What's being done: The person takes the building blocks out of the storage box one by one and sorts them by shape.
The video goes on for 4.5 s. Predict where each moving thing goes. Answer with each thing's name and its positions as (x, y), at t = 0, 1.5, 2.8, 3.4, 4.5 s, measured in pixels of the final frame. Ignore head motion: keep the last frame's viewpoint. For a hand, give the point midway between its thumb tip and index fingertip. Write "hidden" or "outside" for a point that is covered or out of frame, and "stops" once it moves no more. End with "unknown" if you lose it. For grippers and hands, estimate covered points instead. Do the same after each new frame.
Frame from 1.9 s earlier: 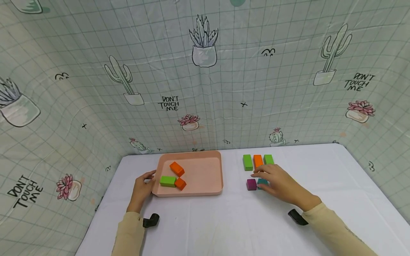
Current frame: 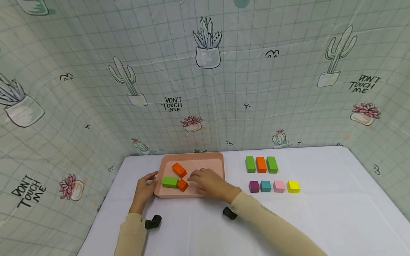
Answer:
orange cube block: (183, 185) (182, 185) (215, 177) (247, 176) (298, 178)
right hand: (194, 183) (185, 186) (217, 177) (249, 176) (300, 178)

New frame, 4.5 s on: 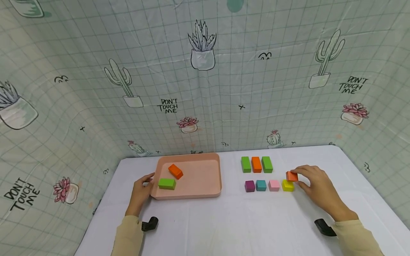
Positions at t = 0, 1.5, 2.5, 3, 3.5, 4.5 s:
orange cube block: (292, 176) (301, 184) stops
right hand: (294, 177) (302, 184) (297, 181) (269, 181) (238, 179) (202, 171)

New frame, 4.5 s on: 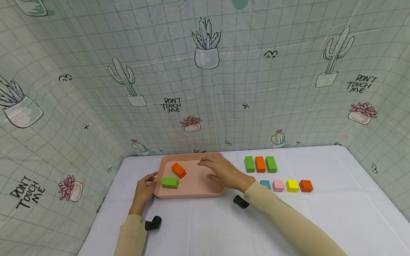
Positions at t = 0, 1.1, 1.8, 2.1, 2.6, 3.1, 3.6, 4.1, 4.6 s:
orange rectangular block: (179, 170) (179, 170) (179, 170) (179, 170) (179, 171) (180, 174) (188, 173) (207, 164) (238, 159)
right hand: (205, 171) (187, 168) (181, 167) (181, 168) (181, 169) (182, 171) (190, 169) (206, 164) (238, 159)

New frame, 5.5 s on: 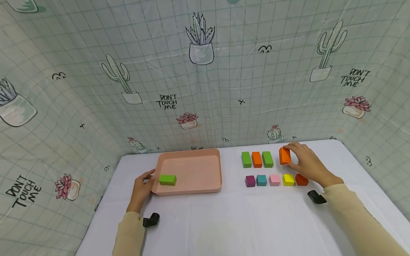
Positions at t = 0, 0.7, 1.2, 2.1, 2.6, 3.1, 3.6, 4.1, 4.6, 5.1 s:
right hand: (284, 156) (283, 159) (281, 159) (277, 158) (260, 158) (237, 165) (219, 172) (204, 174) (189, 174) (180, 175)

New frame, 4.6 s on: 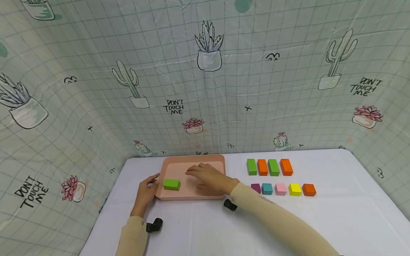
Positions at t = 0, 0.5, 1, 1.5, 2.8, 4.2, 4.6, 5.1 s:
green rectangular block: (172, 184) (172, 184) (172, 184) (172, 184) (171, 187) (208, 170) (227, 170) (256, 166)
right hand: (193, 179) (185, 180) (178, 181) (174, 183) (174, 188) (210, 170) (228, 169) (259, 166)

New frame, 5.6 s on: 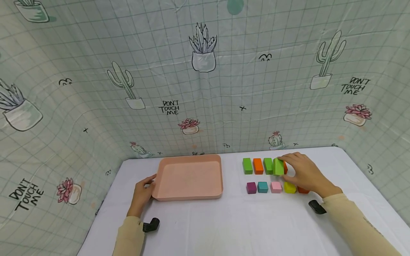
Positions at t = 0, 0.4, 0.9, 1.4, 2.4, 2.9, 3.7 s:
green rectangular block: (279, 166) (290, 166) (294, 165) (297, 165) (294, 165) stops
right hand: (280, 167) (291, 167) (296, 166) (298, 165) (295, 164) (293, 165) (299, 167)

